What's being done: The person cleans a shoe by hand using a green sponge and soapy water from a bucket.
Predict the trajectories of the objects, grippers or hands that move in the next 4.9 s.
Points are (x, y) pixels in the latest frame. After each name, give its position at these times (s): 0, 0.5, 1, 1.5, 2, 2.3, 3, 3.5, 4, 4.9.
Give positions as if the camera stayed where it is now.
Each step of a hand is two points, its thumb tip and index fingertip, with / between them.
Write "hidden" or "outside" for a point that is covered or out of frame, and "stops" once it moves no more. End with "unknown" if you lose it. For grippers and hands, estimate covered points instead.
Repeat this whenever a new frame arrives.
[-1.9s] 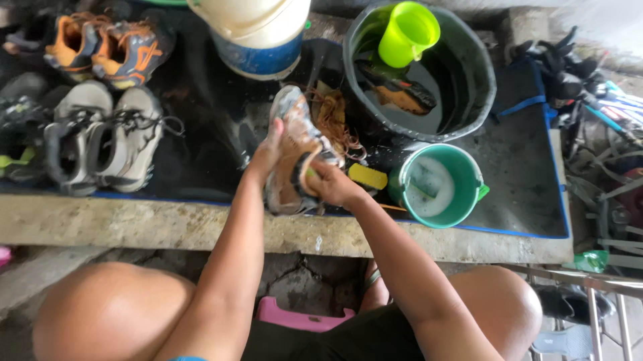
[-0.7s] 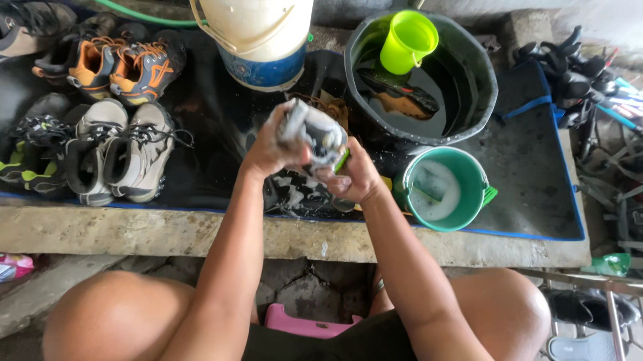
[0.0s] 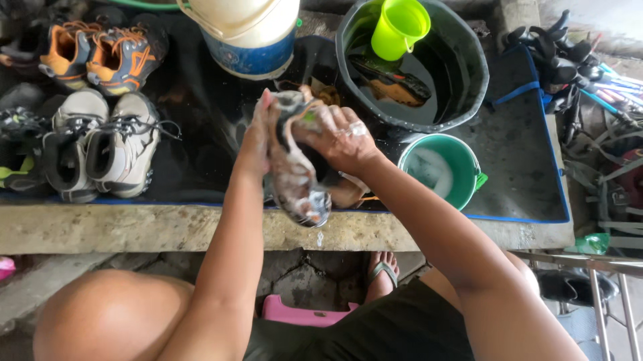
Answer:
soapy tan and black shoe: (295, 160) (303, 175) (302, 174) (300, 167) (294, 161) (302, 169) (316, 135) (317, 129) (304, 124) (312, 132)
green scrubbing sponge: (310, 119) (318, 138) (322, 153) (326, 164) (331, 159) (326, 124) (348, 135) (340, 149) (314, 160) (337, 146)
left hand: (281, 86)/(295, 96) (304, 98)/(311, 126) (313, 106)/(311, 137) (299, 97)/(299, 124) (303, 91)/(300, 114) (302, 98)/(302, 111) (315, 113)/(319, 124) (302, 111)/(311, 121) (280, 95)/(289, 124) (293, 111)/(300, 134)
right hand: (311, 144)/(297, 137) (320, 160)/(308, 153) (324, 204)/(317, 193) (331, 200)/(324, 185) (336, 187)/(318, 161) (332, 143)/(317, 141) (340, 128)/(329, 128) (344, 132)/(324, 146) (310, 171)/(312, 153) (335, 123)/(317, 141)

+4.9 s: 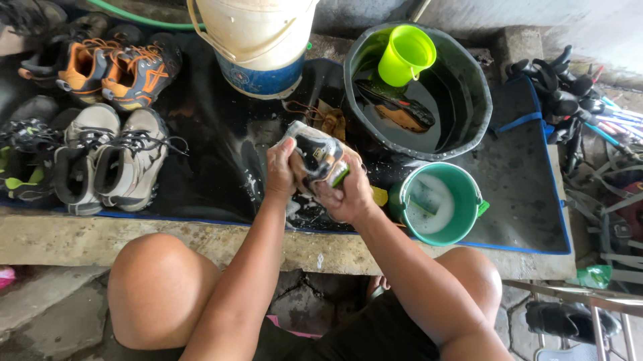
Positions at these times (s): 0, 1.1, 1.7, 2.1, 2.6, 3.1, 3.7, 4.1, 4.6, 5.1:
soapy tan and black shoe: (314, 160) (286, 160) (320, 155) (320, 152) (318, 154) (317, 153) (314, 167) (307, 155) (297, 154) (309, 163)
green scrubbing sponge: (339, 175) (311, 174) (325, 169) (323, 180) (308, 176) (303, 175) (297, 190) (302, 177) (304, 177) (308, 180)
left hand: (296, 139)/(303, 161) (239, 142)/(264, 134) (286, 126)/(290, 125) (312, 141)/(286, 140) (301, 139)/(279, 143) (283, 150)/(268, 157) (289, 151)/(277, 158) (285, 146)/(269, 153) (273, 145)/(263, 152) (288, 151)/(271, 157)
right hand: (338, 152)/(320, 170) (309, 193)/(312, 171) (305, 179)/(308, 172) (328, 168)/(322, 177) (300, 183)/(303, 182) (295, 186)/(291, 184) (292, 204)/(286, 192) (287, 197)/(299, 178) (301, 196)/(306, 169) (300, 192)/(307, 184)

